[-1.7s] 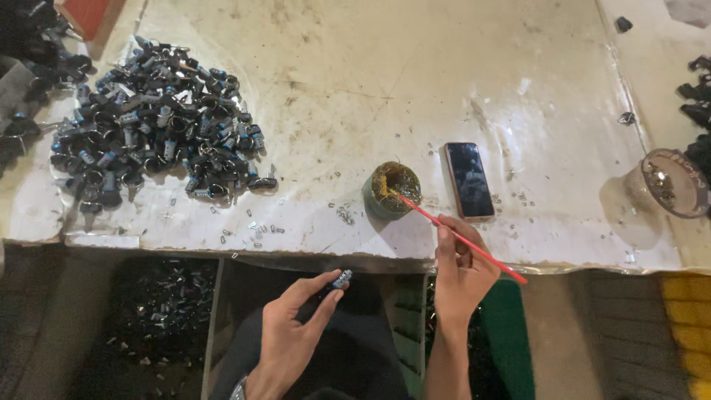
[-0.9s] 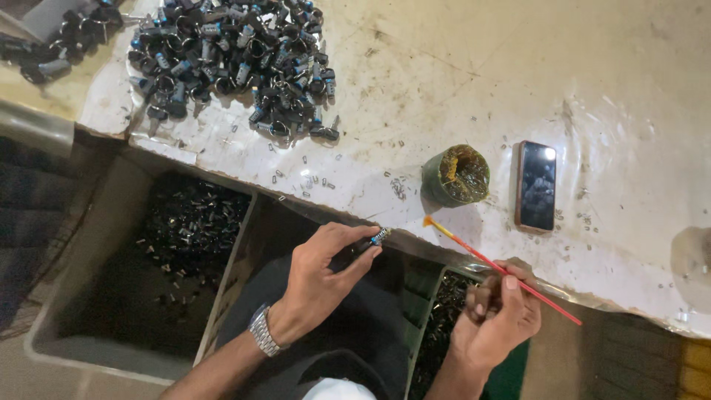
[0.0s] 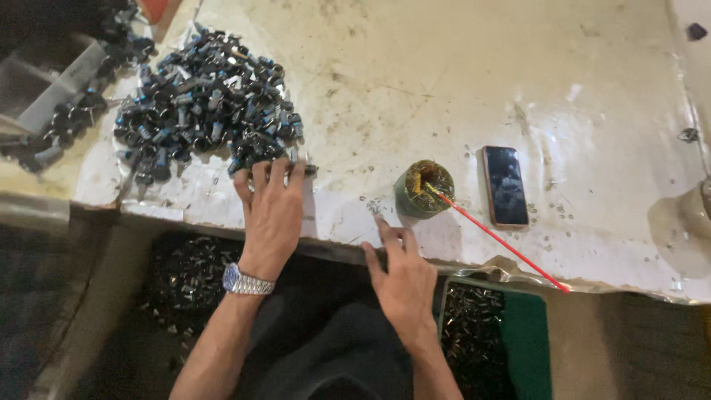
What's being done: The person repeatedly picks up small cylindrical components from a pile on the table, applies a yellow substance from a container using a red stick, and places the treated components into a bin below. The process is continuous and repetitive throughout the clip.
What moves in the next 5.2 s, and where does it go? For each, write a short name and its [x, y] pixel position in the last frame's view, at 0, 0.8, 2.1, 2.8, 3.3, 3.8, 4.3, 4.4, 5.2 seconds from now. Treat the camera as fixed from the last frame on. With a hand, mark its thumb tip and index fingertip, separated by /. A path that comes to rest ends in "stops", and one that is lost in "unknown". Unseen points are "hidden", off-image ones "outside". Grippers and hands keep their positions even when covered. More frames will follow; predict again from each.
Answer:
red brush stick: [497, 238] [497, 238] [497, 238] [497, 238] [517, 259] [474, 272] [529, 257] [508, 235] [497, 227]
lock cylinder with black key: [307, 169] [300, 195] [359, 260] [368, 272] [359, 265] [362, 263] [333, 266] [269, 259] hidden
left hand: [291, 193]/[301, 164] [280, 204]/[288, 184] [357, 276]/[354, 249] [367, 289]/[364, 263] [361, 278]/[356, 254] [366, 279]/[360, 253] [330, 279]/[322, 256] [272, 272]/[263, 251] [236, 221]/[222, 208]
right hand: [366, 246]/[379, 220] [385, 231]/[387, 222] [389, 256]/[391, 245] [403, 259]/[412, 252] [517, 264]/[514, 254] [479, 278]/[478, 272] [518, 255]/[519, 250] [492, 231]/[495, 223] [370, 251]/[375, 225]

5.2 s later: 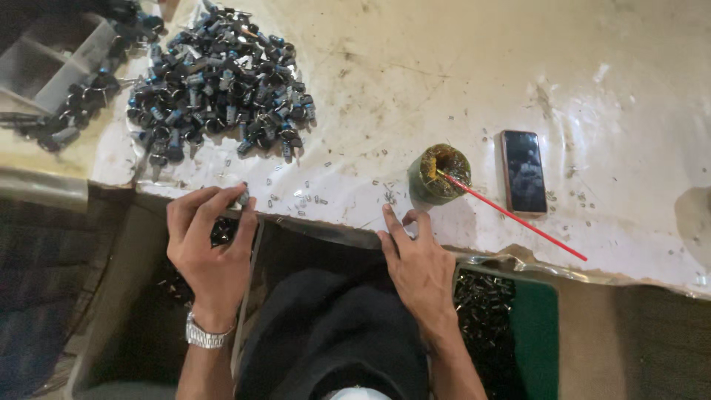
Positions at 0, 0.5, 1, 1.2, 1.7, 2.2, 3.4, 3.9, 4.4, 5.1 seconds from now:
red brush stick: [512, 216] [512, 216] [512, 216] [512, 216] [531, 236] [487, 257] [508, 213] stops
lock cylinder with black key: [241, 198] [384, 257] [388, 267] [389, 269] [372, 254] [375, 244] hidden hidden hidden hidden
lock cylinder with black key: hidden hidden hidden hidden hidden hidden [272, 151] [335, 225] [380, 261] [383, 265]
left hand: [247, 203]/[234, 191] [380, 273]/[383, 239] [383, 286]/[385, 254] [384, 287]/[386, 255] [374, 267]/[369, 244] [378, 259]/[370, 236] [281, 156]/[269, 150] [332, 228]/[344, 213] [379, 279]/[377, 252] [384, 280]/[380, 253]
right hand: [381, 236]/[387, 210] [397, 270]/[401, 261] [399, 271]/[404, 262] [408, 261]/[418, 254] [534, 240]/[532, 231] [502, 262]/[500, 256] [366, 226]/[376, 198] [392, 256]/[392, 246] [393, 265]/[399, 256] [399, 270]/[404, 263]

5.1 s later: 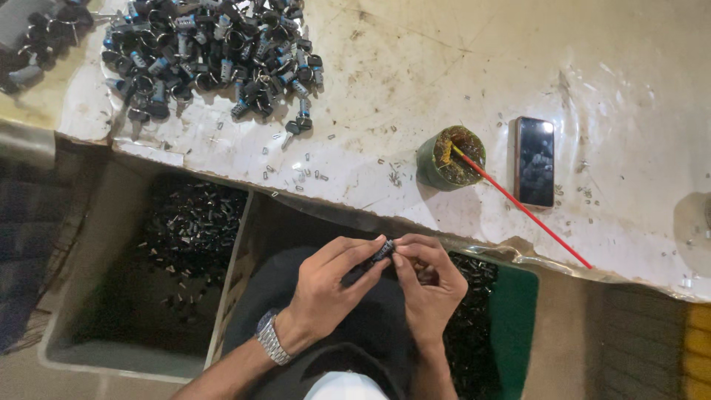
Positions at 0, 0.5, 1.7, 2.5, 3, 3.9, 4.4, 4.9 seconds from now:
red brush stick: [521, 206] [521, 206] [501, 253] [519, 211] stops
lock cylinder with black key: [382, 250] [385, 253] [374, 229] hidden hidden hidden hidden hidden
lock cylinder with black key: [301, 120] [301, 120] [301, 120] [301, 120] [293, 147] [372, 230] [388, 245] [391, 252]
left hand: [382, 265]/[381, 238] [381, 269]/[384, 245] [374, 246]/[368, 221] [283, 212]/[276, 188] [297, 151]/[286, 134] [373, 242]/[365, 218] [377, 261]/[380, 237] [384, 266]/[385, 242]
right hand: [397, 255]/[403, 249] [400, 250]/[413, 240] [501, 257]/[501, 251] [453, 213]/[458, 203] [397, 202]/[412, 180] [405, 229]/[406, 220] [398, 249]/[406, 241] [425, 239]/[433, 236]

